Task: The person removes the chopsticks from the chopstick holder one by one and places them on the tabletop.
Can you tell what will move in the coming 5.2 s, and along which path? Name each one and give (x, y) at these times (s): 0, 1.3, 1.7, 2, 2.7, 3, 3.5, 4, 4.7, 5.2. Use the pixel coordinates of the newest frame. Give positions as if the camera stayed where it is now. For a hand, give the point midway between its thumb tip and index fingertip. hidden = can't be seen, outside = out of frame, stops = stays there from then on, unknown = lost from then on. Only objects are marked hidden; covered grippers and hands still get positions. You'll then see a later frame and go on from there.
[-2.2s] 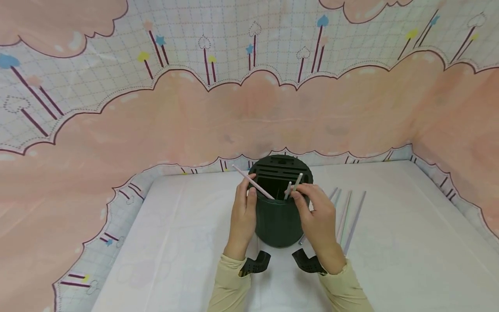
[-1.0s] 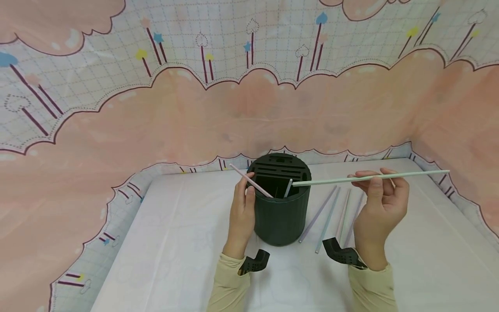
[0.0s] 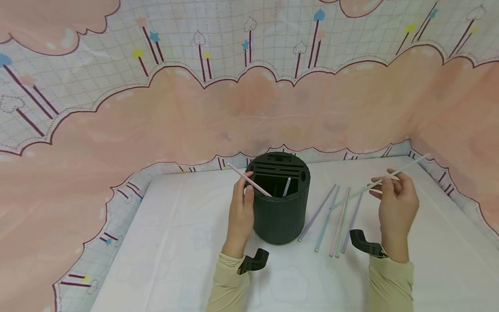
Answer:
pale green chopstick: (380, 181) (340, 217) (336, 221) (330, 223) stops
light blue chopstick: (287, 187) (287, 187) (287, 187) (287, 187) (287, 187) (287, 187) (287, 187) (287, 188) (306, 183) (324, 183)
right hand: (382, 173) (341, 193) (335, 198) (333, 200) (338, 183) (335, 177) (308, 178) (283, 189) (294, 186) (315, 181)

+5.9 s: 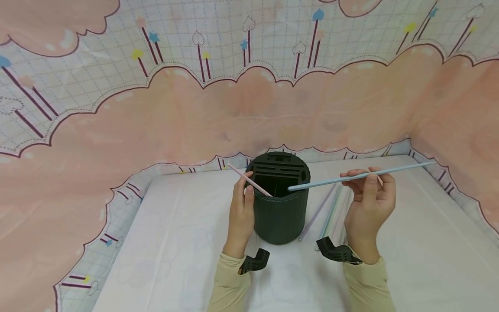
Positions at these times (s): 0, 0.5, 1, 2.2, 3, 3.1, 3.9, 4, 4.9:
light blue chopstick: (361, 176) (387, 178) (351, 183) (328, 205) (321, 214) (317, 218) stops
right hand: (364, 172) (392, 173) (363, 173) (329, 193) (321, 197) (322, 195) (326, 179) (322, 179) (301, 181)

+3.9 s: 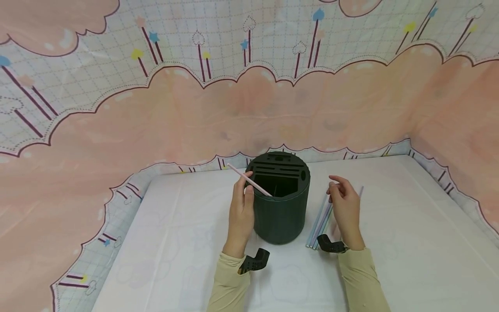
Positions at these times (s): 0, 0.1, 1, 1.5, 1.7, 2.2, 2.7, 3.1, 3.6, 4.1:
pale pink chopstick: (250, 180) (250, 180) (250, 180) (250, 180) (249, 180) (302, 186) (395, 170) (401, 163) (377, 186) (368, 210)
right hand: (325, 179) (322, 179) (301, 181) (268, 195) (262, 198) (283, 192) (355, 173) (372, 170) (368, 183) (366, 202)

